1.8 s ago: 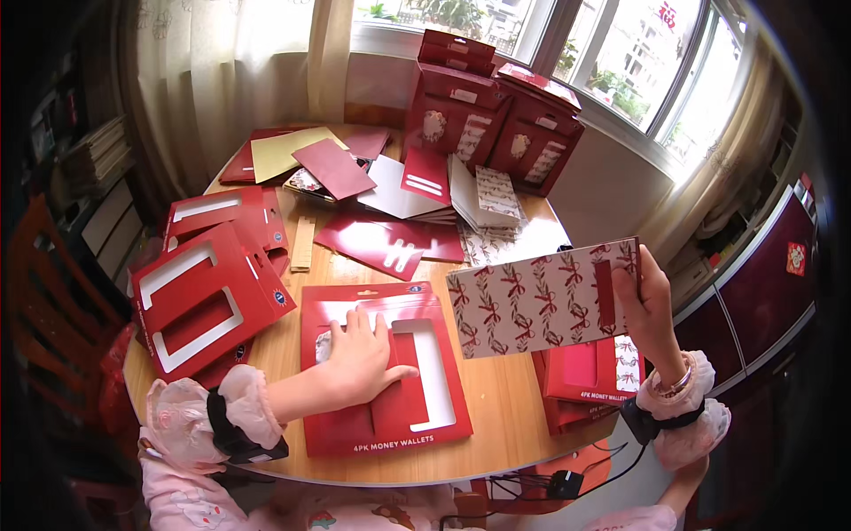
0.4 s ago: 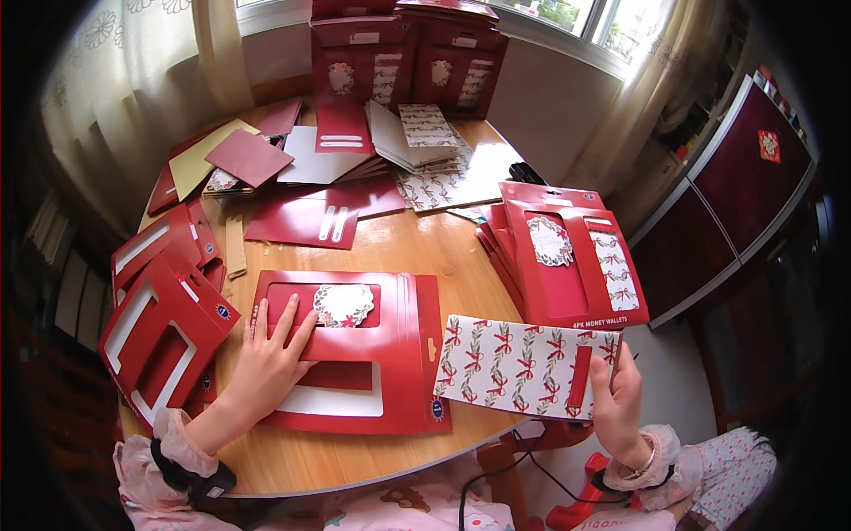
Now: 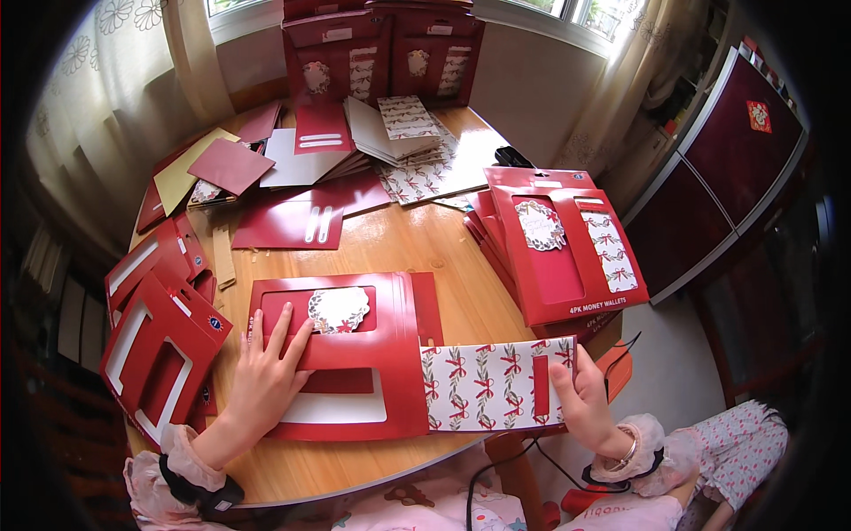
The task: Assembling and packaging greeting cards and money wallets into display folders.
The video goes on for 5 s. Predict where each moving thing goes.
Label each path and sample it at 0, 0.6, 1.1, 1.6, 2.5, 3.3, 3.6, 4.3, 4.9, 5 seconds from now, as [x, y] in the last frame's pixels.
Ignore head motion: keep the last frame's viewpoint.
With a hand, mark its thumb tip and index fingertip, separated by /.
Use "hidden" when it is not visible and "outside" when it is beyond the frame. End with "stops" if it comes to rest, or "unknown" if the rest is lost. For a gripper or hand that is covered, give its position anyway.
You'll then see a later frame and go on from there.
red windowed display folder: [346, 356] [350, 359] [348, 354] [348, 352] [344, 354] [349, 355] [346, 350] [363, 356] [373, 363] [374, 363]
stack of ribbon-patterned money wallets: [499, 386] [468, 393] [473, 380] [472, 381] [468, 382] [457, 388] [452, 386] [447, 385] [423, 395] [420, 397]
right hand: [554, 364]/[546, 358] [537, 358]/[520, 352] [542, 349]/[524, 343] [540, 349]/[522, 340] [535, 351]/[517, 341] [522, 352]/[506, 347] [517, 352]/[503, 349] [501, 350]/[487, 351] [485, 358]/[475, 363] [482, 360]/[473, 361]

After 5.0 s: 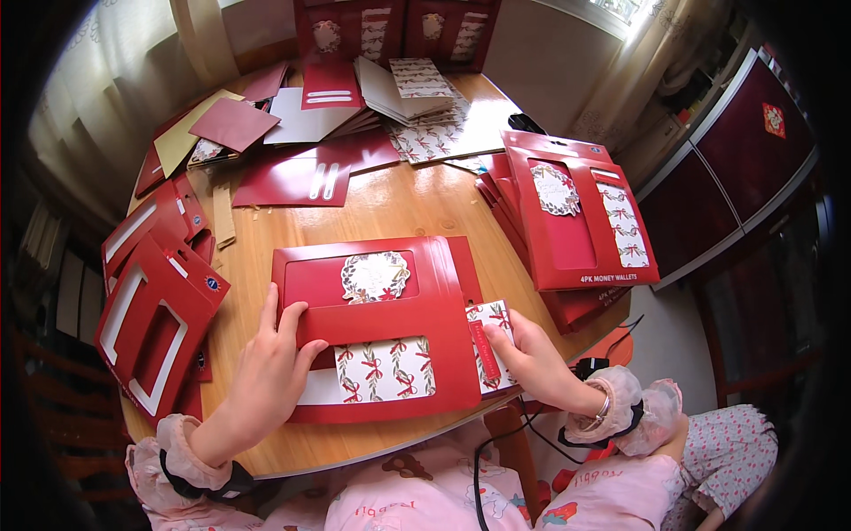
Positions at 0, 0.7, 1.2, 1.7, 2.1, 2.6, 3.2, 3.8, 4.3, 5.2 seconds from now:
stack of ribbon-patterned money wallets: [423, 364] [424, 356] [420, 360] [417, 356] [415, 348] [411, 349] [406, 356] [403, 363] [401, 372] [387, 385]
left hand: [318, 344]/[299, 306] [315, 355]/[295, 319] [409, 348]/[450, 304] [445, 319]/[484, 290] [381, 348]/[371, 277] [377, 331]/[373, 288] [381, 332]/[370, 291] [384, 337]/[378, 297] [392, 340]/[383, 299] [395, 345]/[386, 304]
right hand: [489, 328]/[478, 329] [483, 317]/[490, 321] [479, 320]/[484, 324] [479, 318]/[484, 316] [479, 312]/[480, 311] [473, 310]/[484, 312] [466, 310]/[483, 310] [485, 315]/[481, 317] [476, 340]/[465, 337] [470, 351]/[460, 347]

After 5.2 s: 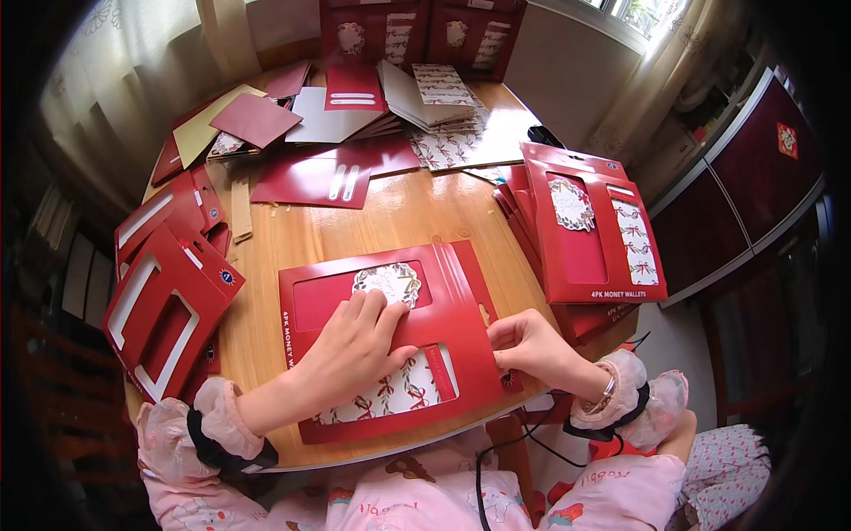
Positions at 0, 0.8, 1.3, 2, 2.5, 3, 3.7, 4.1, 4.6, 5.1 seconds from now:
red windowed display folder: [392, 340] [388, 348] [398, 317] [348, 250] [367, 246] [398, 366] [386, 392] [391, 412] [379, 409] [374, 401]
stack of ribbon-patterned money wallets: [396, 388] [389, 399] [388, 379] [416, 315] [432, 326] hidden hidden hidden hidden hidden
left hand: [407, 349]/[401, 307] [420, 375]/[415, 318] [402, 341]/[404, 281] [350, 311]/[290, 248] [384, 317]/[377, 288] [389, 457]/[417, 417] [398, 472]/[405, 452] [421, 481]/[428, 463] [412, 503]/[428, 481] [412, 489]/[420, 464]
right hand: [480, 358]/[471, 354] [477, 363]/[465, 350] [488, 354]/[485, 303] [476, 265]/[406, 239] [494, 294]/[494, 275] [523, 404]/[515, 398] [526, 418]/[526, 413] [522, 443]/[513, 441] [516, 461]/[497, 455] [498, 462]/[502, 452]

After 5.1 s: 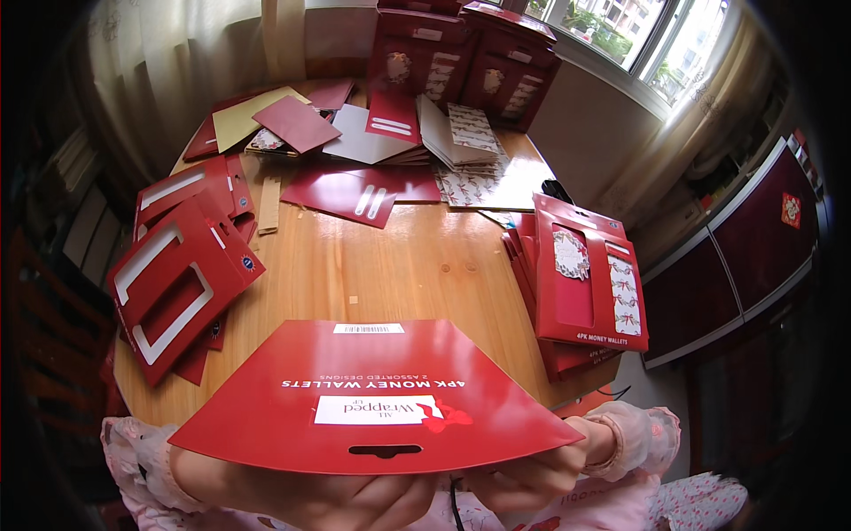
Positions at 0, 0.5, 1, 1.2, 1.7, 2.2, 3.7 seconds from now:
red windowed display folder: [375, 393] [375, 393] [371, 406] [372, 408] [369, 410] [373, 402] [360, 379]
left hand: [396, 479]/[407, 455] [400, 478]/[414, 455] [387, 493]/[407, 478] [376, 496]/[405, 478] [361, 499]/[418, 464] [373, 484]/[406, 452] [338, 447]/[374, 421]
right hand: [478, 464]/[483, 454] [457, 462]/[472, 431] [468, 480]/[463, 482] [471, 485]/[460, 484] [469, 486]/[455, 477] [464, 478]/[442, 457] [479, 458]/[448, 433]

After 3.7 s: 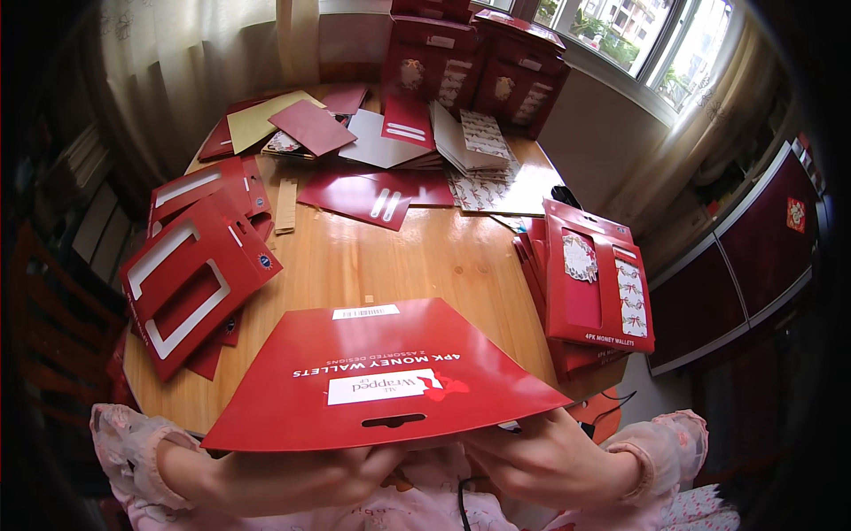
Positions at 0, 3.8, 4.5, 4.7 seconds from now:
red windowed display folder: [379, 373] [384, 391] [384, 382] [382, 378]
right hand: [491, 453]/[462, 426] [492, 456]/[471, 445] [485, 459]/[472, 431] [483, 453]/[472, 424]

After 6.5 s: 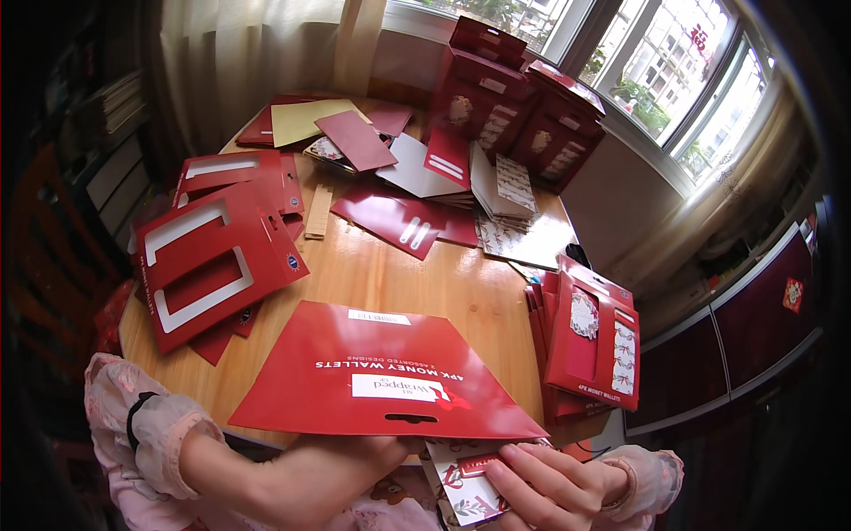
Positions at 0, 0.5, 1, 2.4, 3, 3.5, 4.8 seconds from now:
stack of ribbon-patterned money wallets: [468, 471] [475, 467] [504, 475] [515, 476] [508, 465] [486, 458] [494, 469]
right hand: [510, 508]/[524, 502] [515, 513]/[530, 503] outside outside outside [543, 521]/[523, 490] [549, 519]/[549, 500]

